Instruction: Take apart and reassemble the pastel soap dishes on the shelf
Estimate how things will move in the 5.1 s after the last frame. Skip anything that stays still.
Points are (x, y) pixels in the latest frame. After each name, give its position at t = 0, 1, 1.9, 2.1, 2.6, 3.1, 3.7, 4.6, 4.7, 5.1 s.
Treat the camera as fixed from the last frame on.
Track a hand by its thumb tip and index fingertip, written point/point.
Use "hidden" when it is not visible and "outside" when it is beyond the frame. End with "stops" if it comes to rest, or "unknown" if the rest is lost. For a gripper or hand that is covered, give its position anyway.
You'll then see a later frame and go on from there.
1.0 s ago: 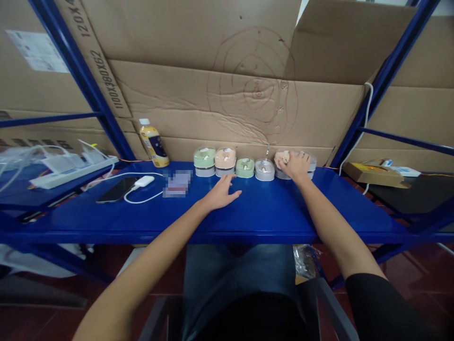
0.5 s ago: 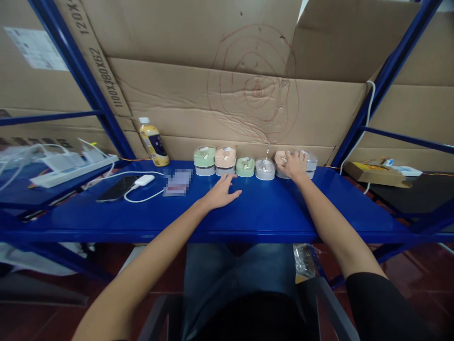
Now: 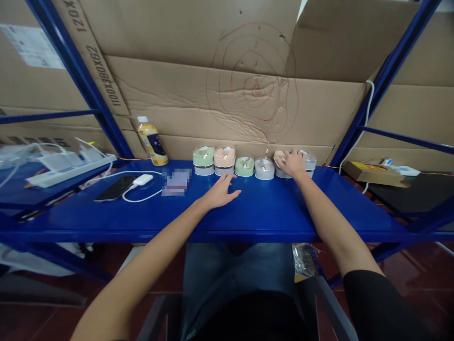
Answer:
grey soap dish: (264, 170) (264, 170) (264, 170) (264, 170) (264, 170) (261, 171) (244, 192) (236, 169) (242, 177) (247, 193)
left hand: (240, 191)/(238, 179) (240, 192)/(239, 181) (240, 192)/(238, 182) (240, 192)/(238, 183) (240, 192)/(238, 183) (240, 192)/(238, 183) (246, 207)/(242, 174) (232, 177)/(232, 177) (237, 183)/(236, 181) (247, 206)/(240, 174)
right hand: (278, 158)/(283, 154) (276, 164)/(282, 151) (278, 163)/(279, 152) (276, 160)/(279, 153) (276, 157)/(280, 147) (253, 180)/(258, 171) (245, 208)/(236, 177) (267, 165)/(264, 165) unknown

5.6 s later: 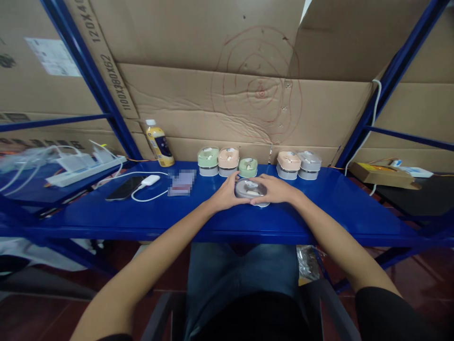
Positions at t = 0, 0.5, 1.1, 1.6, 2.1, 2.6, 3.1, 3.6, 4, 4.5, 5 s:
grey soap dish: (250, 191) (266, 185) (264, 168) (268, 167) stops
green soap dish: (248, 168) (248, 167) (249, 185) (253, 195) (251, 189) (253, 193) (246, 193) (248, 193) (249, 196) (253, 179) (254, 168)
left hand: (251, 203)/(241, 172) (248, 183)/(253, 170) (252, 201)/(246, 182) (245, 207)/(245, 178) (246, 196)/(247, 190) (247, 201)/(246, 183) (249, 210)/(246, 178) (250, 209)/(245, 182) (251, 212)/(245, 181) (245, 188)/(247, 180) (245, 173)/(248, 166)
right hand: (250, 204)/(246, 180) (266, 196)/(263, 178) (265, 174)/(261, 165) (255, 195)/(253, 175) (268, 178)/(271, 171) (264, 177)/(264, 166) (243, 205)/(242, 180) (250, 206)/(240, 182) (246, 205)/(241, 181) (256, 178)/(258, 173) (268, 167)/(268, 170)

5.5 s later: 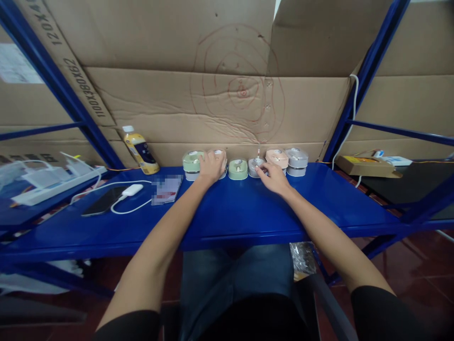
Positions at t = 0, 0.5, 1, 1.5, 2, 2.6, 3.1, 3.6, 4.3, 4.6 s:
pink soap dish: (219, 161) (242, 192) (236, 195) (223, 168) (235, 190) (238, 196) (237, 180) (257, 158) stops
left hand: (225, 167)/(224, 154) (240, 208)/(245, 181) (236, 211)/(235, 179) (219, 179)/(221, 175) (231, 198)/(234, 189) (239, 212)/(233, 180) (235, 194)/(228, 170) (265, 164)/(251, 153) (211, 161)/(190, 149) (207, 161)/(191, 152)
right hand: (256, 169)/(257, 174) (247, 200)/(243, 168) (239, 204)/(239, 179) (258, 167)/(257, 164) (260, 165)/(258, 159) (238, 209)/(233, 184) (272, 155)/(266, 155) (289, 146)/(280, 154) (285, 147)/(277, 158) (282, 149)/(276, 159)

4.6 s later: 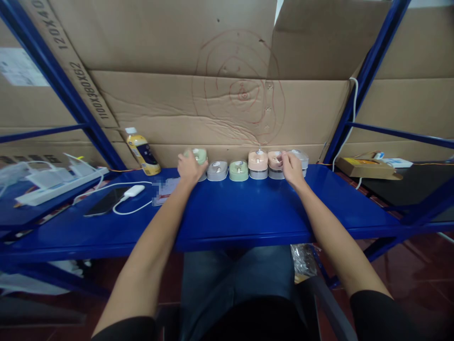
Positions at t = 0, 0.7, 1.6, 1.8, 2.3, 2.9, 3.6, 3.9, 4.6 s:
green soap dish: (197, 157) (242, 194) (243, 194) (244, 197) (242, 196) (240, 195) (240, 159) stops
grey soap dish: (217, 170) (217, 170) (217, 170) (217, 170) (217, 170) (217, 170) (217, 170) (213, 171) (235, 196)
left hand: (208, 162)/(193, 153) (237, 210)/(241, 178) (237, 204)/(242, 194) (241, 209)/(245, 188) (242, 211)/(242, 183) (242, 209)/(240, 184) (247, 161)/(231, 156) (235, 160)/(225, 151) (234, 206)/(234, 194)
right hand: (283, 150)/(277, 160) (247, 199)/(242, 175) (259, 171)/(260, 162) (254, 179)/(256, 164) (246, 211)/(235, 183) (246, 212)/(237, 180) (278, 153)/(270, 158) (276, 154)/(269, 160) (247, 201)/(243, 176)

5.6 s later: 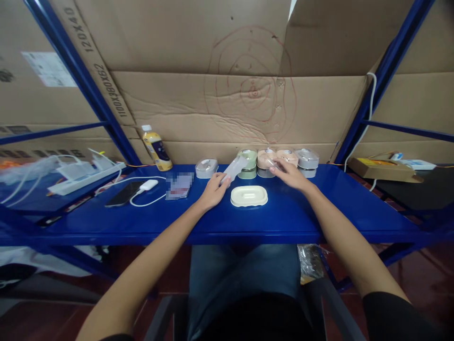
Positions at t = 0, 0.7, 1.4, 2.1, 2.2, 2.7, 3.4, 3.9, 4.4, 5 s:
grey soap dish: (235, 169) (249, 191) (241, 194) (226, 168) stops
grey soap dish: (206, 169) (206, 169) (206, 169) (202, 168) (203, 169) (215, 188) (249, 193) (226, 169) (236, 180) (248, 190)
left hand: (229, 177)/(232, 180) (248, 206)/(240, 173) (235, 208)/(235, 185) (227, 178)/(223, 161) (225, 177)/(218, 158) (227, 208)/(223, 190) (245, 204)/(249, 184) (224, 178)/(223, 175) (231, 193)/(233, 183) (249, 204)/(246, 175)
right hand: (269, 169)/(268, 163) (250, 204)/(243, 180) (251, 198)/(250, 174) (253, 187)/(252, 179) (253, 187)/(253, 180) (249, 194)/(247, 178) (260, 179)/(260, 168) (264, 174)/(265, 167) (261, 178)/(262, 171) (247, 204)/(241, 178)

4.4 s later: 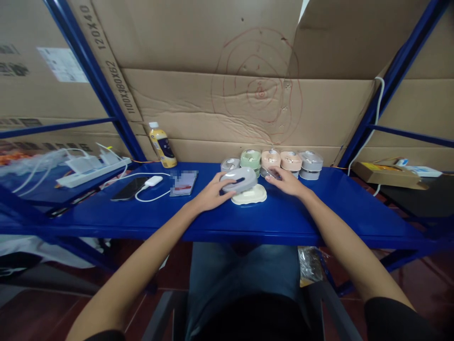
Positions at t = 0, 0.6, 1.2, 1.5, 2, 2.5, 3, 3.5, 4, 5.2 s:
grey soap dish: (240, 180) (251, 190) (251, 191) (251, 192) (251, 189) (251, 192) (221, 192) (211, 170) (211, 168) (231, 159)
left hand: (234, 192)/(236, 183) (252, 204)/(250, 175) (252, 207)/(249, 177) (252, 208)/(249, 177) (252, 204)/(249, 177) (249, 207)/(248, 181) (222, 206)/(217, 187) (217, 179)/(205, 168) (219, 176)/(205, 166) (231, 157)/(220, 154)
right hand: (264, 178)/(265, 171) (250, 204)/(245, 178) (251, 207)/(245, 181) (251, 210)/(244, 183) (256, 206)/(249, 175) (257, 207)/(249, 180) (253, 194)/(253, 175) (300, 154)/(297, 158) (301, 155)/(298, 159) (321, 156)/(315, 160)

